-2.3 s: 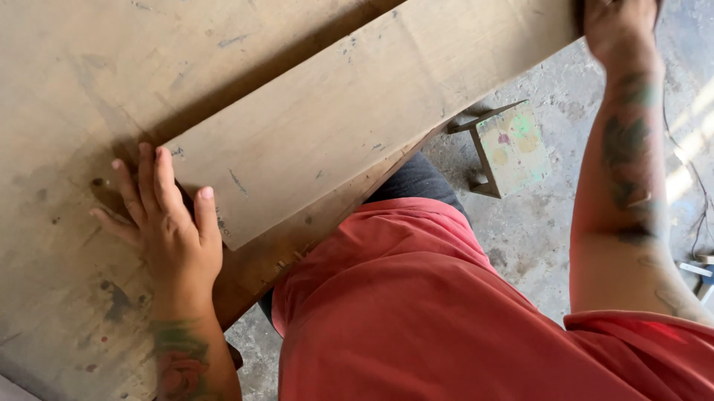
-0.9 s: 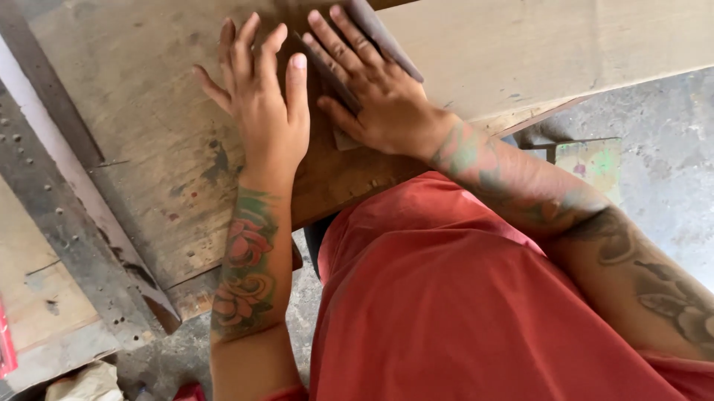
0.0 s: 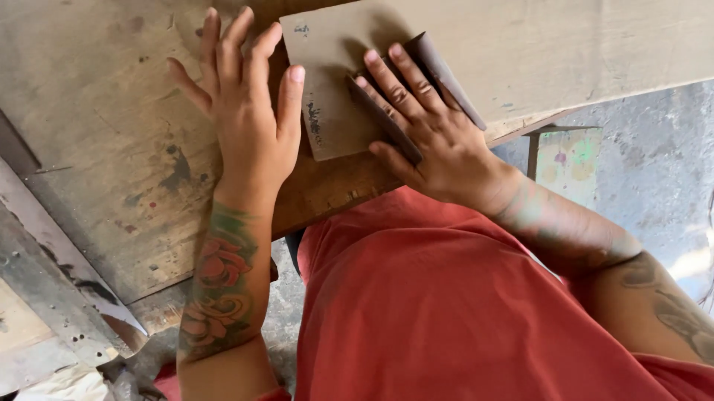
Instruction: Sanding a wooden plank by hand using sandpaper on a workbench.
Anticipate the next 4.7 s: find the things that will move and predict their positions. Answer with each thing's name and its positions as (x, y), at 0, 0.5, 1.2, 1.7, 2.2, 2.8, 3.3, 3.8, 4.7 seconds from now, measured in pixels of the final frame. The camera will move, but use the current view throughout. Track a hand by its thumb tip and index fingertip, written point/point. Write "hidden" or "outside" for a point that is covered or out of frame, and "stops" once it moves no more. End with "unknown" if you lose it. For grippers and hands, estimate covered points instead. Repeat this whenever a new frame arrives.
folded dark sandpaper: (418, 95) (461, 82) (410, 64) (378, 42) (360, 12) (364, 92) (383, 74) (401, 33) (481, 83)
left hand: (294, 65)/(283, 32) (298, 72)/(287, 39) (407, 154)/(391, 84) (366, 91)/(343, 76) (304, 43)/(283, 8) (264, 39)/(265, 23) (274, 52)/(266, 27) (268, 58)/(266, 37) (273, 60)/(270, 41)
right hand: (364, 140)/(357, 74) (399, 119)/(405, 45) (344, 122)/(336, 47) (320, 103)/(293, 25) (296, 80)/(270, 8) (306, 159)/(282, 93) (330, 126)/(314, 56) (344, 84)/(338, 12) (432, 172)/(415, 83)

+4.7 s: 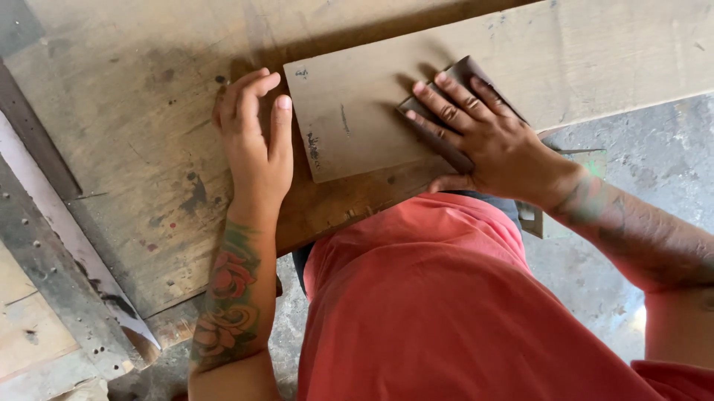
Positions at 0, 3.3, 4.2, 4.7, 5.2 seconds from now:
folded dark sandpaper: (463, 111) (636, 8) (499, 77) (392, 109) (526, 107)
left hand: (281, 98)/(277, 82) (231, 121)/(178, 74) (271, 106)/(257, 70) (266, 106)/(254, 73) (277, 106)/(267, 73)
right hand: (424, 190)/(404, 112) (562, 18)/outside (447, 117)/(472, 64) (348, 168)/(349, 115) (470, 146)/(499, 89)

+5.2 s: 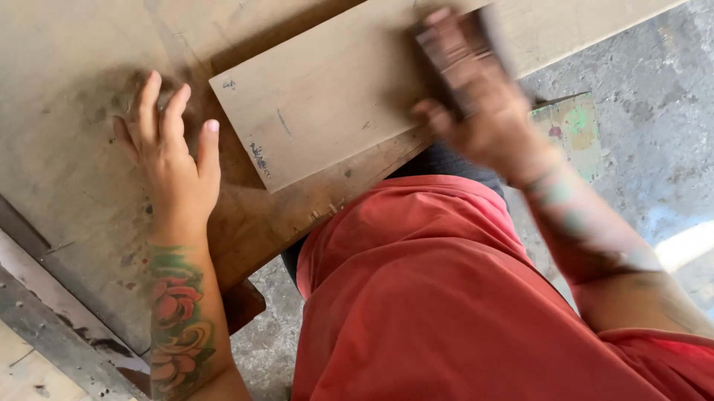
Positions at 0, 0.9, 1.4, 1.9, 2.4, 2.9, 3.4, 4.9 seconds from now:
long wooden plank: (457, 47) outside outside (481, 4) (458, 35) (458, 35) (458, 35) (488, 23)
folded dark sandpaper: (463, 58) outside outside outside (392, 26) (263, 97) (360, 99) outside
left hand: (210, 122)/(190, 91) (387, 91)/(348, 29) (392, 78)/(344, 19) (397, 80)/(356, 16) (278, 105)/(246, 75) (147, 179)/(151, 143) (169, 162)/(172, 140) (218, 124)/(185, 104)
right hand: (419, 113)/(429, 46) outside unknown

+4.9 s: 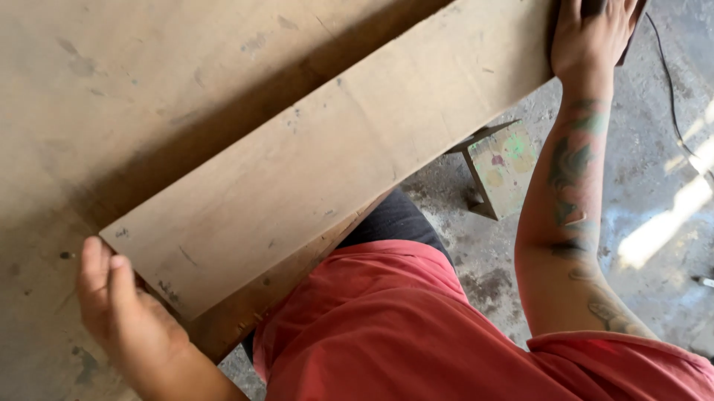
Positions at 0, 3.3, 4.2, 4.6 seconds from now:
long wooden plank: (379, 123) (434, 99) (373, 114) (381, 115)
folded dark sandpaper: (614, 17) outside (186, 219) (188, 224)
left hand: (116, 263)/(84, 246) (281, 285)/(199, 243) (283, 278)/(171, 255) (274, 285)/(165, 260)
right hand: outside outside (166, 293)/(141, 217) (176, 289)/(142, 227)

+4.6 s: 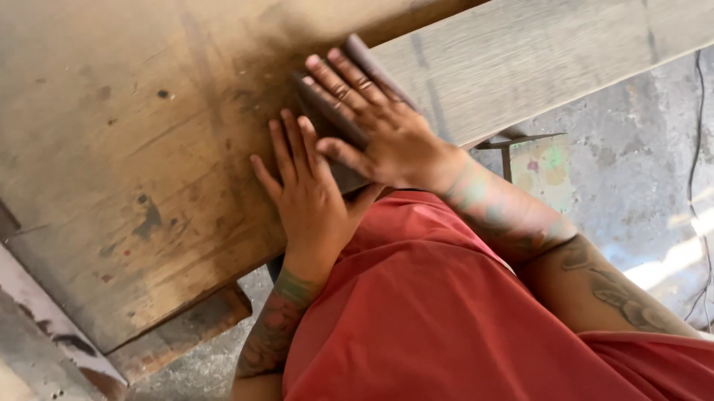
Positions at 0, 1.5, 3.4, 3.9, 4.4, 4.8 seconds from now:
long wooden plank: (519, 61) (503, 60) (550, 41) (543, 43) (545, 55) (528, 61)
folded dark sandpaper: (357, 89) hidden hidden hidden (408, 76) (365, 103)
left hand: (390, 180)/(306, 121) (400, 168)/(300, 109) (393, 175)/(313, 113) (397, 170)/(310, 112) (392, 177)/(306, 122) (393, 179)/(303, 125)

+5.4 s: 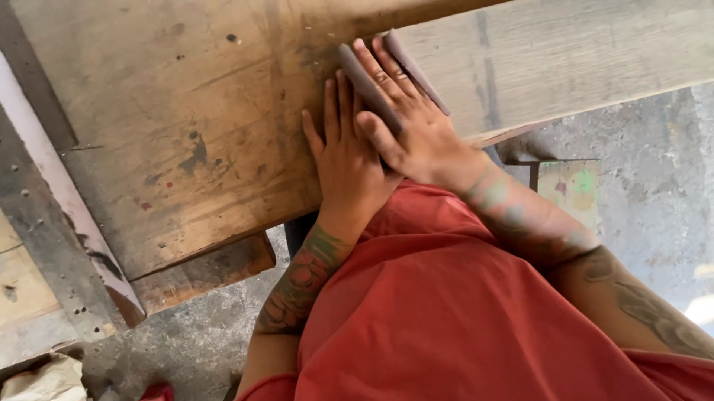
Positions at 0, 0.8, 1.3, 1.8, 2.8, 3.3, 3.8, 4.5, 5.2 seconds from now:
long wooden plank: (547, 58) (564, 61) (564, 57) (575, 52) (622, 29) (650, 8) (652, 28) (648, 81) outside
folded dark sandpaper: (390, 80) (399, 71) (604, 48) (444, 104) outside hidden hidden (713, 126) (696, 107)
left hand: (418, 142)/(361, 83) (433, 149)/(362, 81) (434, 148)/(360, 81) (412, 145)/(361, 79) (509, 119)/(496, 33) (523, 103)/(504, 8) (459, 66)/outside (438, 56)/(434, 81) outside
right hand: (372, 109)/(364, 46) (374, 100)/(393, 42) (545, 43)/(563, 17) (414, 142)/(413, 84) (667, 28)/outside unknown

